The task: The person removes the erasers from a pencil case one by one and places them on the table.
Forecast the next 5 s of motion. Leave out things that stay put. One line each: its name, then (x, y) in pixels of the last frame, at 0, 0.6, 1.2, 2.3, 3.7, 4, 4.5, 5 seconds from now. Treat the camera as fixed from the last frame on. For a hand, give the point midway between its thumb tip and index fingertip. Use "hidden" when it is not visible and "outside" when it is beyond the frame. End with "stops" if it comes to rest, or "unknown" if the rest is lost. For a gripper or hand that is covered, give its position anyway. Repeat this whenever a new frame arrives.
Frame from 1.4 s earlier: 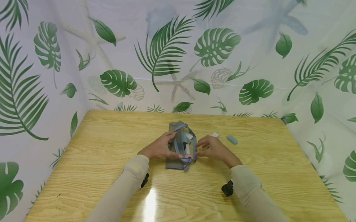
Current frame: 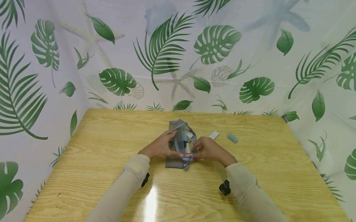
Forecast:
pink eraser: (188, 155) (187, 155) (188, 155) (189, 155) (196, 153) (203, 150) (210, 147) (215, 145)
right hand: (197, 151) (196, 152) (196, 152) (197, 152) (205, 148) (210, 146) (218, 144) (222, 142)

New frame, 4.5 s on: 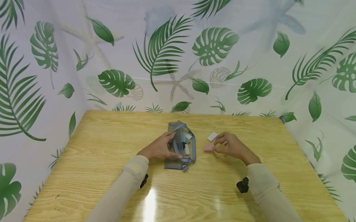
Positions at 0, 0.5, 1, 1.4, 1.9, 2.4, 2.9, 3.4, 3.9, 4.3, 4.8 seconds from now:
pink eraser: (209, 148) (214, 145) (217, 145) (220, 142) stops
right hand: (216, 144) (220, 142) (224, 142) (227, 140) (227, 139) (227, 139) (227, 140) (227, 141) (227, 141) (227, 139) (221, 136)

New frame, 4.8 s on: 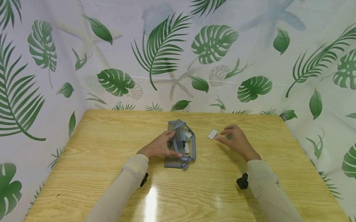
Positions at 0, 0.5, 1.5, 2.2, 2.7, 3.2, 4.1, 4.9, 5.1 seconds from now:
right hand: (220, 135) (216, 134) (204, 137) (197, 142) (195, 146) (195, 147) stops

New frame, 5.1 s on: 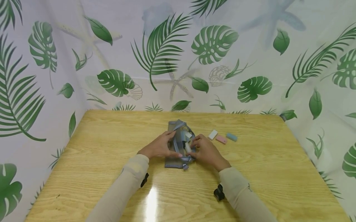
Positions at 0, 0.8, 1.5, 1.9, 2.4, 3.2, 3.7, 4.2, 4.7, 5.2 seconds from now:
narrow white eraser: (188, 148) (189, 148) (190, 147) (192, 146) (197, 145) (209, 144) (213, 144) stops
right hand: (193, 149) (195, 148) (198, 147) (200, 146) (204, 144) (216, 142) (219, 142) (222, 143) stops

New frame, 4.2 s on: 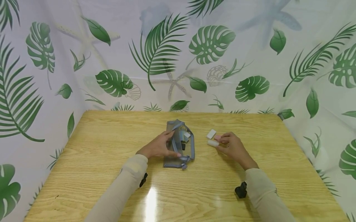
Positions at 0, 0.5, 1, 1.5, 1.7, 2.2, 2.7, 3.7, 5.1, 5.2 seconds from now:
right hand: (220, 142) (221, 143) (221, 143) (218, 140) (215, 140) (207, 140) (201, 140) (192, 138) (188, 135) (188, 135)

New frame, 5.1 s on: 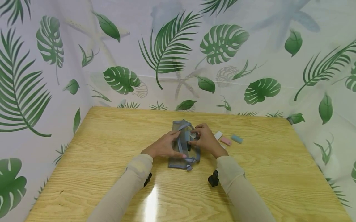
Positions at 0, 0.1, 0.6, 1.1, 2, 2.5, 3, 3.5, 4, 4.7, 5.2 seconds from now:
blue eraser: (188, 137) (188, 137) (188, 136) (188, 136) (188, 136) (188, 136) (191, 137) (196, 138) (207, 138) (226, 142) (233, 145)
right hand: (194, 136) (194, 136) (194, 135) (194, 135) (193, 135) (195, 135) (197, 136) (202, 136) (212, 136) (230, 140) (236, 144)

